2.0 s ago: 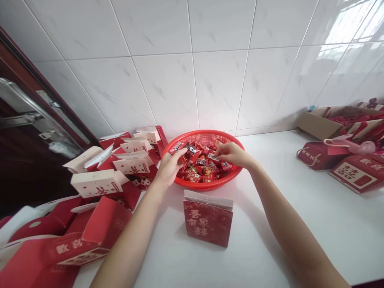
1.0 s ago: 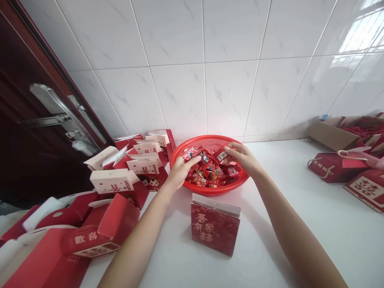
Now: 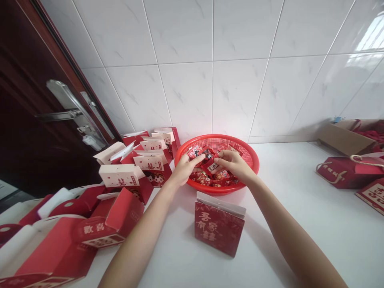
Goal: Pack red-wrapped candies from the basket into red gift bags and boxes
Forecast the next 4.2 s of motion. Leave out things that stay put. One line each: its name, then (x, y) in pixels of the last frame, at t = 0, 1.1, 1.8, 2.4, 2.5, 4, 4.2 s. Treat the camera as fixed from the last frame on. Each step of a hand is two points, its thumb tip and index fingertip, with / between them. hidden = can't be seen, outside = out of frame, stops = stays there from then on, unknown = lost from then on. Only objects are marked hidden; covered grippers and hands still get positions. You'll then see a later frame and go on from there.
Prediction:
left hand: (209, 155)/(208, 152) (214, 165)/(213, 154) stops

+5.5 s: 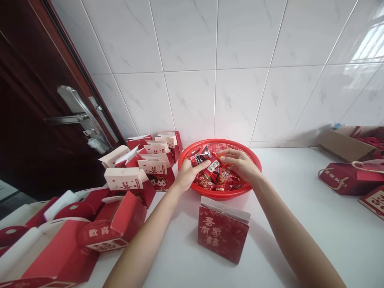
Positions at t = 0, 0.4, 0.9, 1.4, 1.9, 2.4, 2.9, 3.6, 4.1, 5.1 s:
bunch of red-wrapped candies: (202, 158) (201, 157) (203, 158) (202, 158) (202, 157) (198, 155) (195, 153) (194, 153) (201, 159) (202, 240)
gold and red wrapped candy: hidden hidden hidden hidden hidden hidden hidden (224, 151) (218, 160) (225, 199)
left hand: (212, 163)/(211, 155) (213, 163)/(211, 159) (214, 163)/(214, 160) (212, 161)/(214, 156) (211, 160)/(213, 157) (210, 158)/(207, 154) (209, 158)/(205, 155) (207, 156)/(203, 152) (218, 164)/(215, 155) (200, 239)/(206, 251)
right hand: (219, 158)/(218, 155) (221, 159)/(220, 156) (225, 160)/(224, 158) (209, 168)/(214, 153) (205, 173)/(208, 153) (210, 167)/(210, 151) (214, 176)/(203, 176) (220, 152)/(218, 153) (215, 163)/(217, 165) (227, 202)/(222, 209)

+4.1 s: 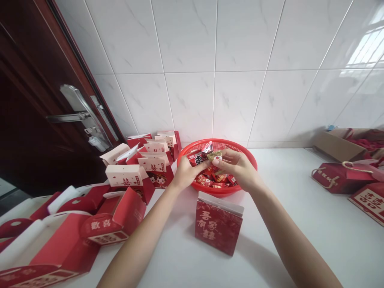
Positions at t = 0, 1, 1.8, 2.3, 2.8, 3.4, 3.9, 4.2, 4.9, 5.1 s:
red floral gift bag: (218, 225) (222, 226) (223, 226) (219, 220) (217, 219) (217, 218) (214, 216) (211, 217) (211, 219) (208, 225)
bunch of red-wrapped candies: (200, 156) (199, 230) (192, 236) (190, 237) (191, 238) (193, 237) (194, 213) (189, 207) (186, 211) (182, 205)
gold and red wrapped candy: (215, 157) (221, 193) (218, 199) (214, 204) (210, 203) hidden hidden hidden hidden hidden
left hand: (215, 161)/(213, 153) (197, 230)/(203, 240) (188, 241)/(201, 251) (197, 242)/(206, 259) (197, 244)/(203, 260) (196, 248)/(200, 258) (201, 232)/(189, 233) (200, 226)/(183, 226) (197, 230)/(204, 222) (192, 221)/(195, 219)
right hand: (212, 160)/(214, 162) (222, 196)/(218, 202) (221, 201)/(215, 208) (218, 206)/(212, 211) (213, 203)/(211, 213) (217, 211)/(227, 219) (210, 228)/(211, 223) (219, 194)/(227, 202) (215, 189)/(226, 193) (219, 194)/(230, 198)

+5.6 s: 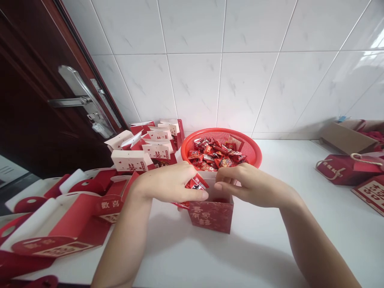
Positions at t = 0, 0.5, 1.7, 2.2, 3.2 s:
red floral gift bag: (211, 210) (212, 211) (209, 206) (211, 203) (224, 181)
bunch of red-wrapped candies: (194, 187) (195, 195) hidden hidden hidden
left hand: (206, 197)/(184, 196) (216, 207)/(197, 198) (203, 199)/(209, 187) (199, 196)/(213, 172) (209, 146)/(211, 145)
right hand: (217, 185)/(225, 193) (211, 189)/(221, 194) (219, 196)/(220, 201) (227, 202)/(215, 171) (236, 155)/(229, 144)

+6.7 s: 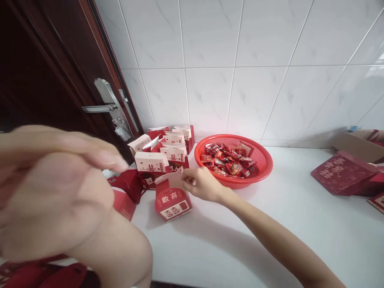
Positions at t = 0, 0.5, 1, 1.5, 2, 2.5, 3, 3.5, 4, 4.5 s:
red gift box with rounded flaps: (173, 198) (225, 208) (227, 211) (227, 214) (226, 218) (224, 216) stops
right hand: (184, 183)/(183, 188) (235, 182)/(229, 188) (239, 181)/(231, 188) (242, 200)/(229, 190) (248, 208)/(231, 194) (243, 195)/(242, 185) (239, 190)/(250, 189) (246, 186)/(256, 189) (247, 184)/(252, 190) (250, 183)/(245, 191)

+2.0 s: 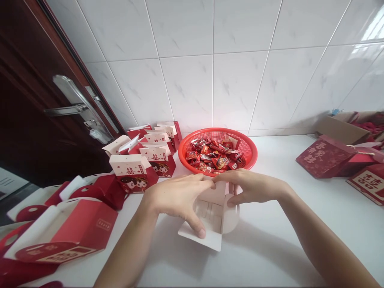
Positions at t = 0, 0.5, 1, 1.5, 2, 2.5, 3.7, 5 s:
left hand: (204, 238)/(210, 198) (202, 230)/(212, 173) (204, 231)/(212, 179) (203, 230)/(213, 176) (205, 231)/(211, 185) (207, 234)/(211, 183) (207, 230)/(211, 187) (198, 147)/(204, 144)
right hand: (229, 203)/(213, 192) (225, 191)/(223, 181) (221, 186)/(231, 184) (227, 181)/(237, 184) (226, 180)/(232, 186) (226, 181)/(223, 188) (229, 172)/(224, 179) (216, 157)/(212, 153)

